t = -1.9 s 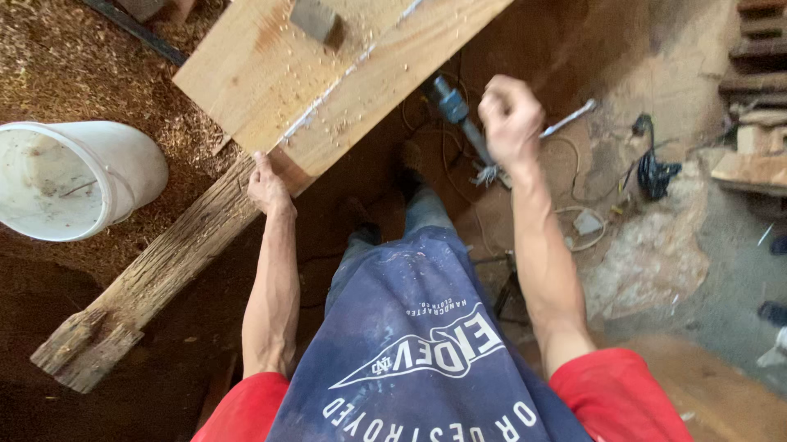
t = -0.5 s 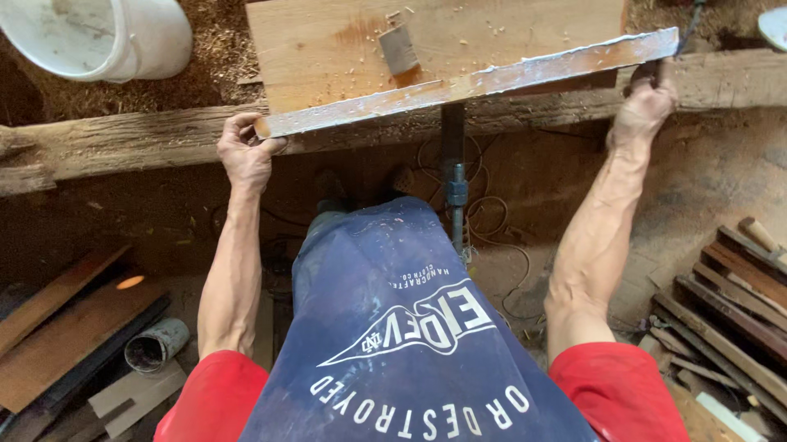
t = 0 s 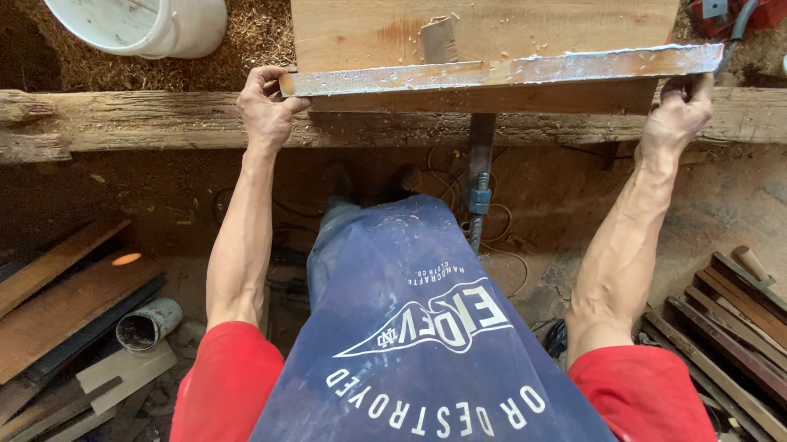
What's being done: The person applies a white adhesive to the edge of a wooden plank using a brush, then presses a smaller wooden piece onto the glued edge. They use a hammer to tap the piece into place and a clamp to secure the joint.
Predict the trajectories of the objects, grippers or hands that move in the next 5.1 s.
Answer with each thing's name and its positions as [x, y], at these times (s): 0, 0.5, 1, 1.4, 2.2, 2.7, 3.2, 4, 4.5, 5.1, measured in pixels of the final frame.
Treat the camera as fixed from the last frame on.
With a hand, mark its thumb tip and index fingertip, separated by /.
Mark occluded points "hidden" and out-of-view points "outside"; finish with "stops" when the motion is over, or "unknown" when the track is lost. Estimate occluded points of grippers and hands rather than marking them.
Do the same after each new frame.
narrow wooden plank: [498, 76] [496, 85] [510, 89] [572, 111] [572, 111] [514, 105] [512, 110] [518, 111] [517, 109] [522, 115]
small wooden block: [439, 43] [430, 48] outside outside stops
glue brush with white-coated end: [145, 6] [145, 6] [145, 6] [167, 4] outside [637, 139] [673, 137] [645, 150] [703, 151] [660, 150]
left hand: [309, 101]/[285, 73] [305, 101]/[278, 71] [286, 98]/[258, 67] [202, 73]/[206, 68] [224, 85]/[233, 88] [331, 127]/[310, 84] [326, 110]/[312, 99] [330, 106]/[325, 90] [331, 114]/[328, 92] [337, 110]/[332, 94]
right hand: [675, 91]/[689, 48] [434, 23]/[457, 11] outside [205, 13]/[214, 16] outside [614, 188]/[613, 175] [653, 173]/[662, 166] [633, 184]/[634, 178] [689, 169]/[694, 164] [646, 179]/[642, 177]

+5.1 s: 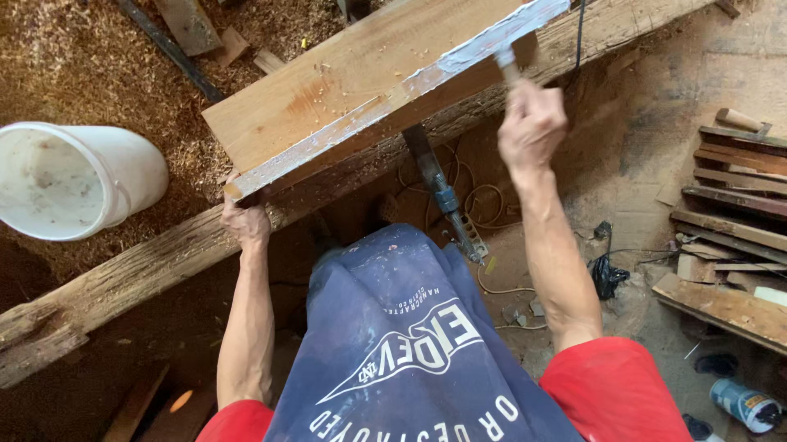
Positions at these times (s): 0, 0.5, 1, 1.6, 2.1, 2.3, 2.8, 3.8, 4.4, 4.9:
narrow wooden plank: [401, 101] [401, 101] [397, 98] [397, 101] [403, 93] [404, 93] [401, 94] [351, 106] [318, 98] [318, 98]
glue brush with white-coated end: [508, 64] hidden hidden [498, 67] [576, 27] [526, 53] outside [133, 166] hidden hidden
left hand: [252, 182]/[241, 172] [246, 181]/[243, 171] [247, 186]/[247, 180] [250, 185]/[245, 173] [249, 176]/[240, 168] [248, 178]/[244, 175] [252, 189]/[243, 171] [264, 192]/[242, 178] [219, 235]/[212, 226] [219, 231]/[214, 221]

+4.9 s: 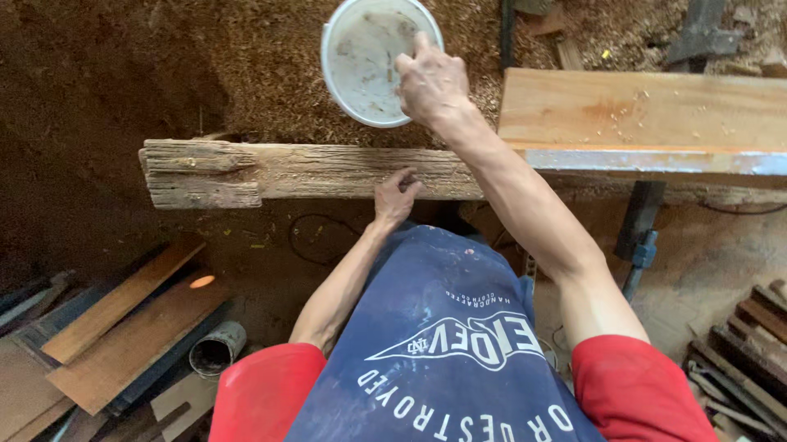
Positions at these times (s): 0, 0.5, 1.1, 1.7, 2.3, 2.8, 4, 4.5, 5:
narrow wooden plank: [682, 163] [682, 163] [682, 163] [725, 224] [742, 209] [731, 201] [721, 210] [719, 212] [717, 204]
glue brush with white-coated end: hidden hidden [619, 205] [618, 196] [541, 94] outside stops
thin wooden spreading stick: hidden hidden [666, 253] [667, 251] hidden hidden [612, 204] [661, 212] [571, 193]
left hand: [419, 183]/[414, 169] [409, 193]/[401, 180] [476, 200]/[472, 176] [519, 193]/[516, 168] [511, 202]/[505, 178] [511, 200]/[503, 177] [512, 188]/[520, 163] stops
right hand: [412, 81]/[411, 70] [413, 48]/[416, 51] [649, 246]/[646, 242] [648, 241]/[654, 238] [608, 158]/[611, 143] [621, 226]/[618, 208] [613, 224]/[617, 217] [646, 226]/[642, 226] [569, 215]/[571, 209]

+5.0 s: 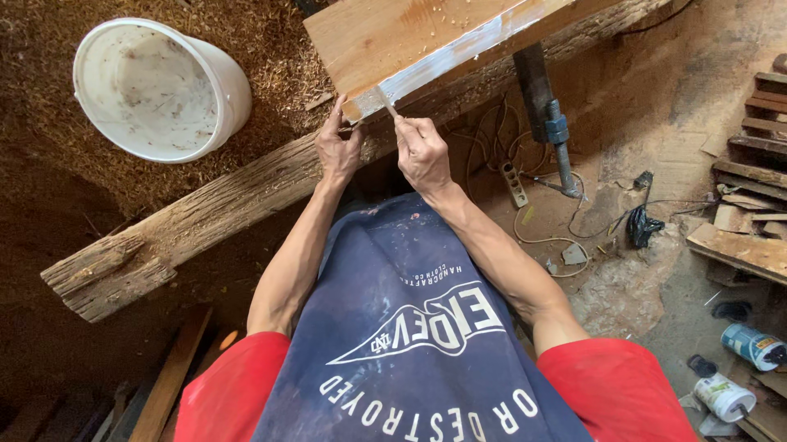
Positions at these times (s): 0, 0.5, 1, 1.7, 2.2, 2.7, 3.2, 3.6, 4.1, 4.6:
narrow wooden plank: [498, 33] [497, 35] [504, 19] [490, 17] [474, 34] [471, 37] [491, 27] [529, 13] [548, 8] [562, 8]
thin wooden spreading stick: [387, 103] [370, 125] [217, 90] [307, 116] [363, 128] [415, 86] [468, 51] [519, 22] [506, 42] [501, 51]
left hand: [361, 125]/[343, 93] [365, 135]/[346, 95] [361, 130]/[354, 117] [350, 157]/[335, 130] [364, 153]/[349, 109] [363, 152]/[348, 107] [357, 142]/[342, 104] [368, 139]/[354, 107] [375, 137]/[364, 113] [381, 139]/[368, 117]
right hand: [400, 127]/[400, 119] [390, 136]/[387, 125] [250, 95]/[249, 92] [337, 128]/[331, 121] [377, 144]/[378, 137] [423, 114]/[424, 111] [470, 76]/[468, 73] [520, 56]/[526, 48] [513, 62]/[515, 58] [511, 63]/[513, 58]

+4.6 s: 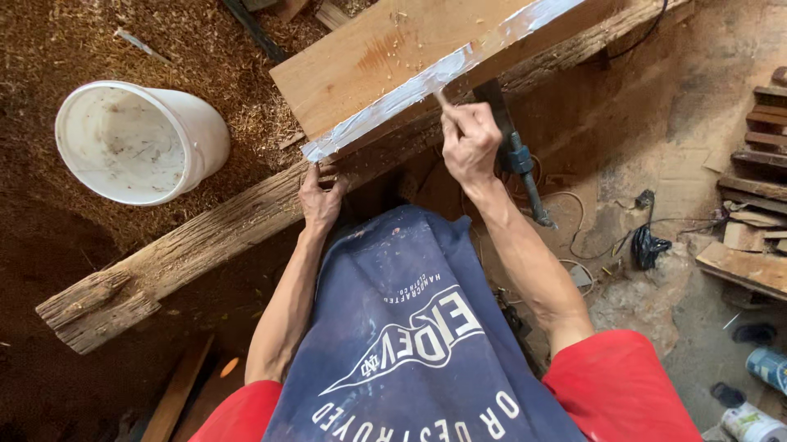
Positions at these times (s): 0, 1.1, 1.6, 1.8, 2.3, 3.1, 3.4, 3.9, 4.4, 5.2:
narrow wooden plank: [472, 59] [460, 68] [458, 71] [452, 67] [442, 59] [427, 27] [427, 27] [484, 65] [495, 68] [484, 69]
thin wooden spreading stick: [439, 95] [444, 84] [430, 112] [368, 169] [365, 170] [180, 130] [371, 90] [461, 89] [460, 89] [406, 133]
left hand: [343, 180]/[330, 160] [348, 185]/[323, 149] [350, 187]/[320, 152] [349, 189]/[320, 152] [343, 188]/[326, 158] [297, 175]/[298, 171] [309, 168]/[299, 153] [362, 170]/[342, 146] [369, 175]/[342, 145] [372, 182]/[343, 147]
right hand: [450, 105]/[451, 100] [422, 123]/[423, 120] [398, 148]/[401, 148] [369, 178]/[373, 177] [347, 187]/[346, 182] [163, 116]/[166, 115] [366, 112]/[365, 107] [461, 120]/[463, 118] [461, 120]/[461, 112] [391, 165]/[389, 159]

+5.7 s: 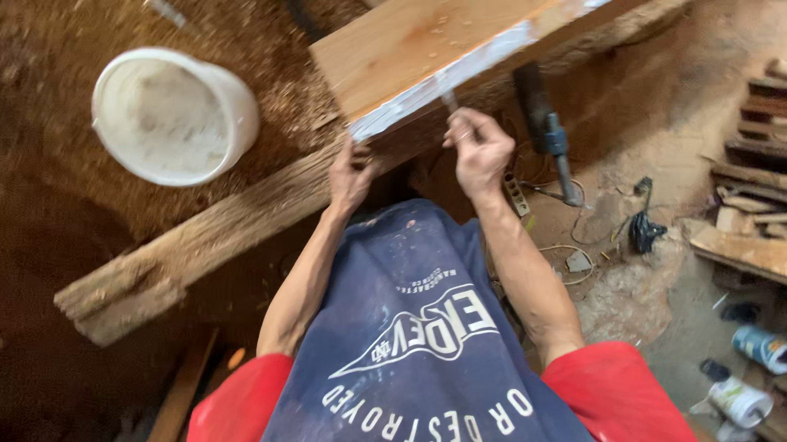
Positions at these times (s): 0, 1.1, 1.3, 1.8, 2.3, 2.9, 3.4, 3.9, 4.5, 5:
narrow wooden plank: [516, 42] [561, 31] [537, 61] [568, 64] [592, 55] [612, 90] [609, 88] [603, 85] [587, 93] [595, 93]
thin wooden spreading stick: [448, 96] [556, 4] [386, 86] [302, 116] [214, 146] stops
left hand: [377, 164]/[357, 133] [389, 162]/[364, 146] [383, 160]/[362, 144] [379, 149]/[376, 140] [395, 147]/[383, 127] [424, 181]/[414, 179] [418, 167]/[412, 173] [419, 165]/[412, 170] [421, 169]/[404, 166] [416, 161]/[395, 162]
right hand: [457, 120]/[456, 113] [604, 30]/[602, 24] [424, 108]/[421, 106] [377, 139]/[361, 113] unknown

